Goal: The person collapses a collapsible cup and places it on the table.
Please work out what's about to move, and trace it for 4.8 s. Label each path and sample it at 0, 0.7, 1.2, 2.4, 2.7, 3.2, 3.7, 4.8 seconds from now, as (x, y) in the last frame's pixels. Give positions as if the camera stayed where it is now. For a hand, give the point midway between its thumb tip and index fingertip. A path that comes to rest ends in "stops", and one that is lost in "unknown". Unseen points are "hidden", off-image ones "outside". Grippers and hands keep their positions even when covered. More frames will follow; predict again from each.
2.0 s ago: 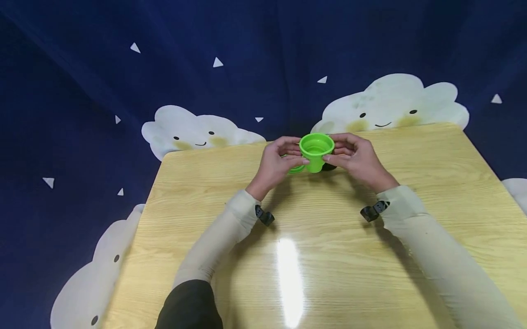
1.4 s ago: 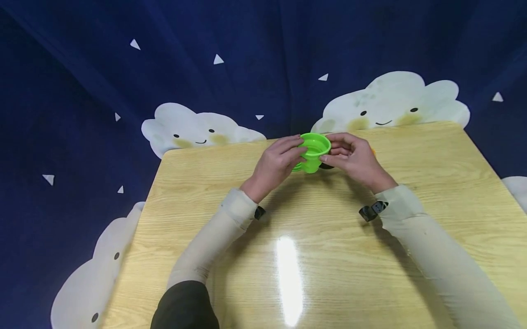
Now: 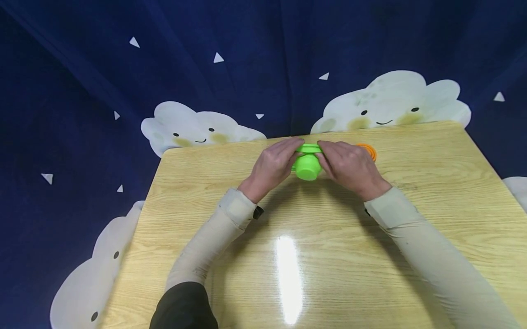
bright green collapsible cup: (308, 161) (312, 157) (318, 146) (304, 134) (305, 135) (311, 141) (310, 140) (312, 146)
left hand: (304, 146) (309, 147) (310, 160) (301, 141) (303, 142) (307, 148) (300, 138) (303, 142)

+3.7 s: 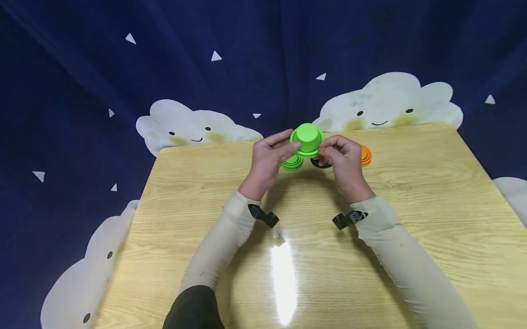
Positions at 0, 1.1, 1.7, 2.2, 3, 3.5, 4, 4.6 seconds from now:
left hand: (297, 137) (301, 142) (297, 144) (296, 142) (306, 141) (301, 138) (301, 136) (308, 148)
right hand: (322, 147) (326, 142) (322, 141) (323, 138) (322, 138) (320, 135) stops

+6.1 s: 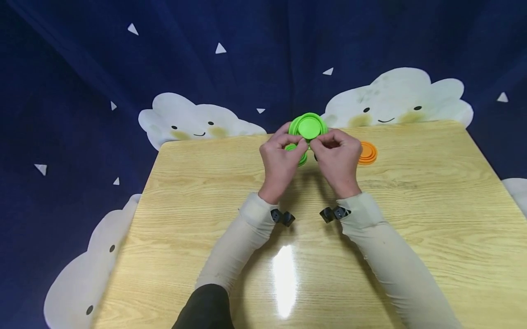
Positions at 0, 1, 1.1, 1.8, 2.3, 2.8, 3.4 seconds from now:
bright green collapsible cup: (308, 129) (302, 131) (302, 130) (301, 130) (296, 132) (285, 140) (268, 150)
left hand: (305, 141) (299, 137) (299, 138) (296, 133) (292, 136) (283, 145) (267, 155)
right hand: (317, 140) (308, 139) (308, 140) (307, 137) (306, 136) (295, 142) (276, 151)

